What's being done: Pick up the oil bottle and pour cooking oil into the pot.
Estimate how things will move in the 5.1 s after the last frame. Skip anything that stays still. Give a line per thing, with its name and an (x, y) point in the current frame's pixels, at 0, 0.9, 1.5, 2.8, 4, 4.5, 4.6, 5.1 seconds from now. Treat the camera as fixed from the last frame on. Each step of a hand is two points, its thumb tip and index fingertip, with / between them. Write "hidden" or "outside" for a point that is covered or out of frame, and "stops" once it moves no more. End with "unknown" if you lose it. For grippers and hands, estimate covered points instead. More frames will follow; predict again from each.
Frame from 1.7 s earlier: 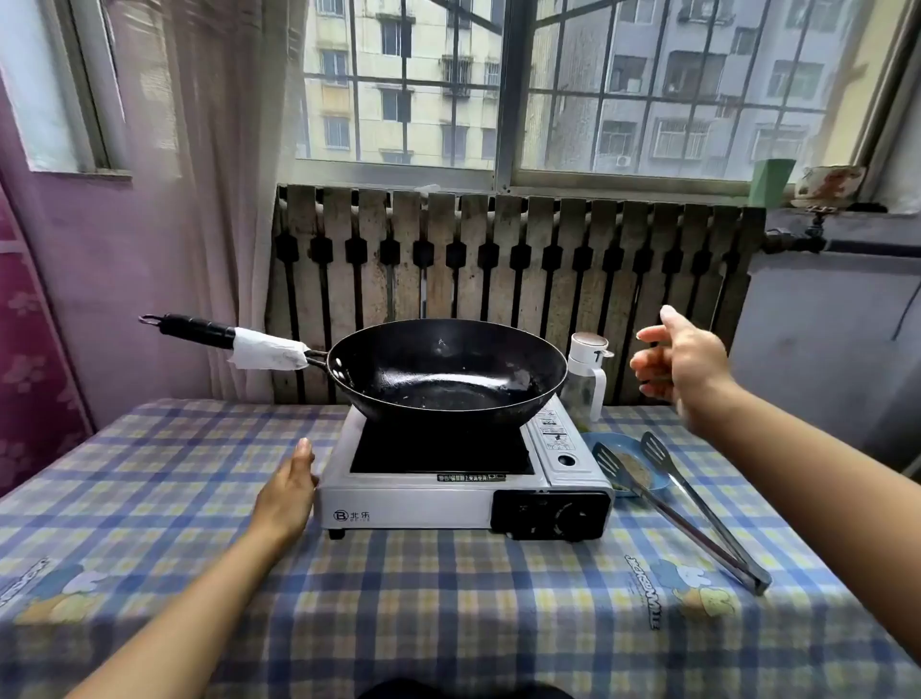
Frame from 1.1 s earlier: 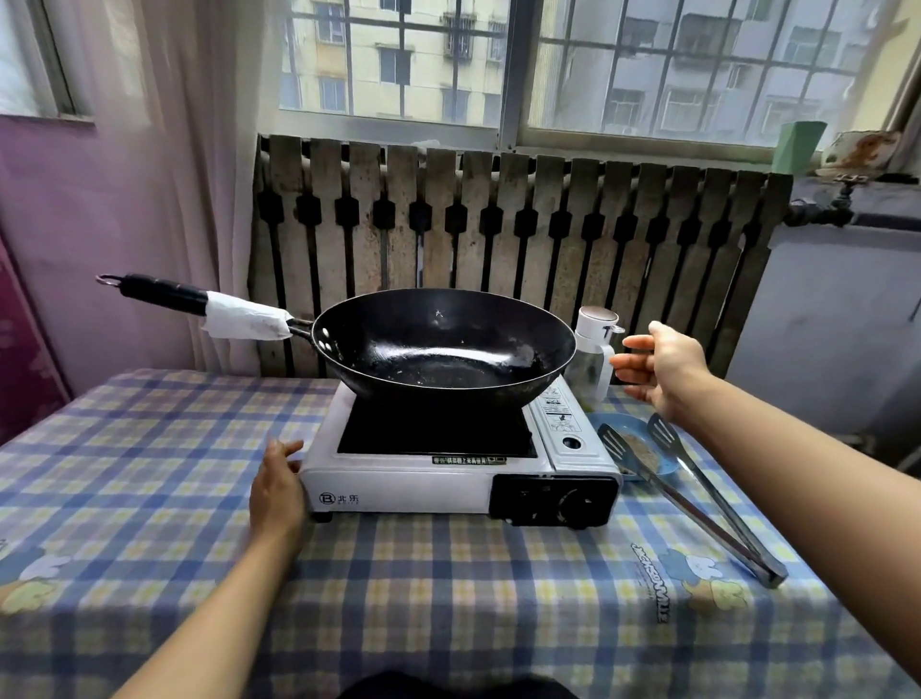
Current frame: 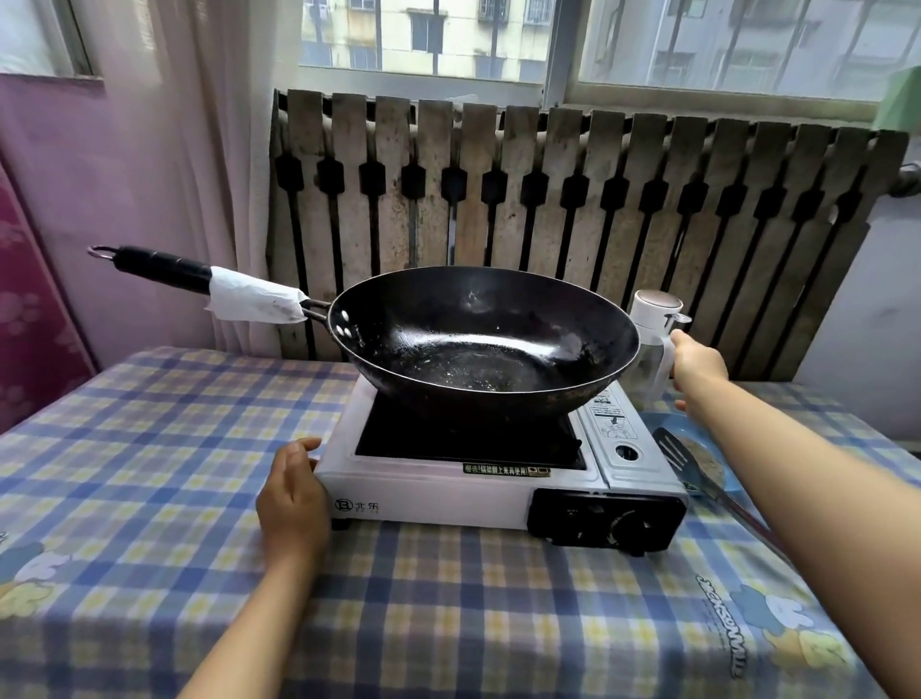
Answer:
clear oil bottle with white lid: (651, 349) (657, 338) (686, 290) (689, 360) (689, 365) (690, 353) (692, 348) (712, 334)
left hand: (289, 448)/(321, 438) (294, 446)/(321, 431) (299, 445)/(320, 429) (299, 447)/(317, 435) (300, 449)/(316, 435) (301, 447)/(316, 435) (304, 447)/(318, 435) (310, 443)/(319, 427)
right hand: (670, 334)/(661, 355) (654, 303)/(655, 334) (729, 216)/(707, 275) (689, 216)/(726, 278) (687, 235)/(718, 281) (722, 209)/(744, 279) (749, 200)/(753, 279) (812, 221)/(764, 285)

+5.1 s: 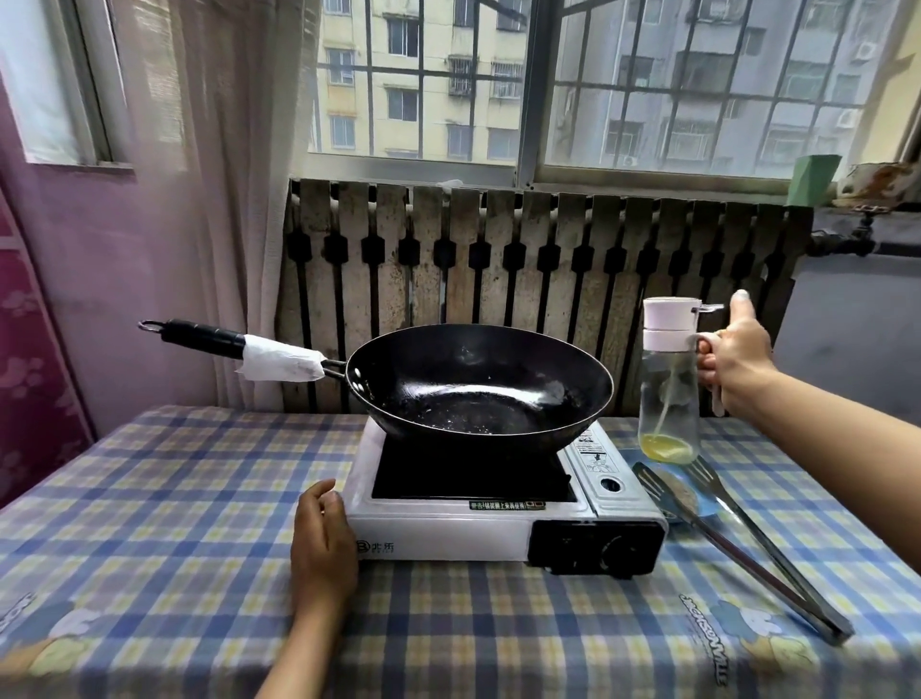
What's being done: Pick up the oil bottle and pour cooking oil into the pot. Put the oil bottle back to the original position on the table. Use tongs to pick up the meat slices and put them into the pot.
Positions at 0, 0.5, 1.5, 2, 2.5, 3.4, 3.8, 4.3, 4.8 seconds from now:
clear oil bottle with white lid: (671, 379) (656, 379) (625, 382) (618, 378) (625, 378) (625, 398) stops
metal tongs: (745, 545) (745, 545) (745, 545) (745, 545) (745, 545) (745, 545) (745, 545) (718, 523) (741, 522)
left hand: (329, 489)/(334, 475) (324, 489)/(333, 474) (322, 492)/(335, 471) (322, 492)/(335, 473) (321, 493)/(334, 474) (331, 496)/(334, 480) (340, 515)/(328, 500) (354, 522)/(326, 501) (357, 520)/(332, 501)
right hand: (737, 288)/(706, 338) (719, 327)/(691, 356) (664, 344)/(638, 370) (645, 355)/(623, 380) (650, 355)/(620, 382) (671, 410)/(686, 446) (697, 491)/(735, 498) (718, 557)/(777, 553) (739, 545)/(800, 568)

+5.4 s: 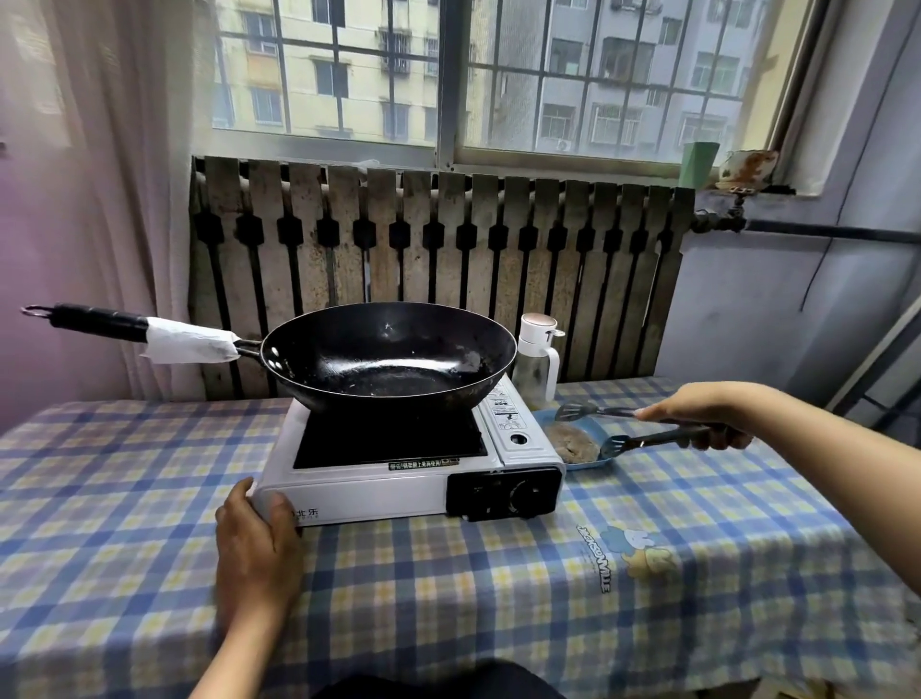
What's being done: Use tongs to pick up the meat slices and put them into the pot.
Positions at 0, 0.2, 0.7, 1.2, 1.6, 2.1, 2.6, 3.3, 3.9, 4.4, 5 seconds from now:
metal tongs: (655, 427) (660, 429) (656, 454) (638, 462) (623, 464) (626, 473) (653, 468) (638, 363) (489, 346) (466, 367) (478, 362)
round meat slice: (571, 442) (571, 442) (571, 442) (564, 436) (561, 436) (565, 440) (581, 430) (553, 329) (400, 333) (384, 376) (397, 381)
right hand: (634, 416)/(687, 444) (644, 413)/(691, 463) (658, 447)/(674, 492) (633, 457)/(646, 496) (617, 458)/(625, 495) (621, 471)/(627, 500) (650, 466)/(657, 496) (638, 359)/(647, 393) (474, 341)/(499, 363) (449, 360)/(477, 378) (456, 348)/(491, 370)

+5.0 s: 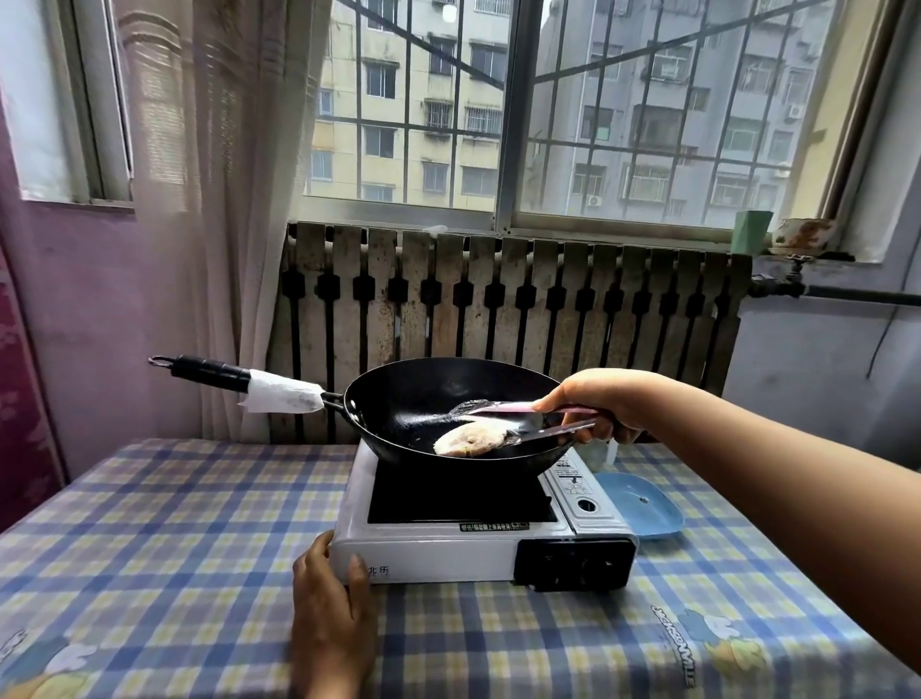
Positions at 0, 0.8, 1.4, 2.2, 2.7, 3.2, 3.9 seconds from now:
metal tongs: (540, 421) (559, 409) (619, 384) (691, 522) (682, 534) (686, 543) (683, 549)
right hand: (532, 411)/(572, 437) (552, 394)/(589, 417) (640, 394)/(628, 403) (699, 559)/(710, 583) (682, 558)/(702, 577) (679, 573)/(720, 561) (687, 602)/(721, 577)

